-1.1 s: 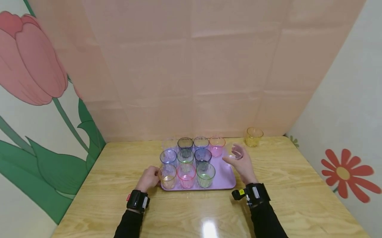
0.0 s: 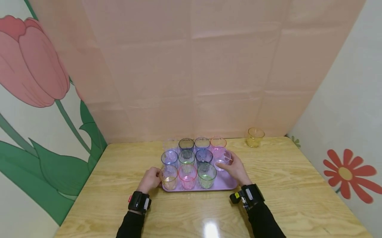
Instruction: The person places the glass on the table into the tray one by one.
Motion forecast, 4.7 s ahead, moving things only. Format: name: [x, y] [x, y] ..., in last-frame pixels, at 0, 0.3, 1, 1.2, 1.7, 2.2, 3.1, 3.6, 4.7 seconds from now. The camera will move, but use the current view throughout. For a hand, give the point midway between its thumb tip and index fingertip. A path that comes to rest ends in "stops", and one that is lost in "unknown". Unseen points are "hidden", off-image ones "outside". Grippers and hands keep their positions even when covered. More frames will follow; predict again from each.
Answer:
yellow glass: [255, 138] [255, 138] [255, 138] [255, 138] [255, 138] [255, 138] [255, 138] [254, 137] [248, 141]
right hand: [231, 157] [231, 157] [239, 153] [244, 151] [255, 149] [267, 142] [269, 136] [267, 136] [260, 137]

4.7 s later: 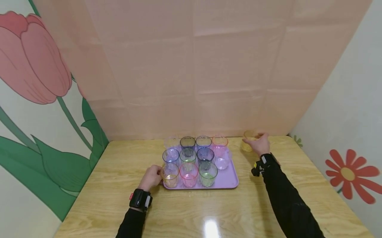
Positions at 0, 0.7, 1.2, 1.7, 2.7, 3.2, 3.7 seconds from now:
yellow glass: [249, 140] [250, 147] [246, 155] [240, 157] [235, 169] [231, 171] [227, 173]
right hand: [262, 136] [257, 141] [253, 148] [248, 151] [241, 167] [239, 171] [235, 173]

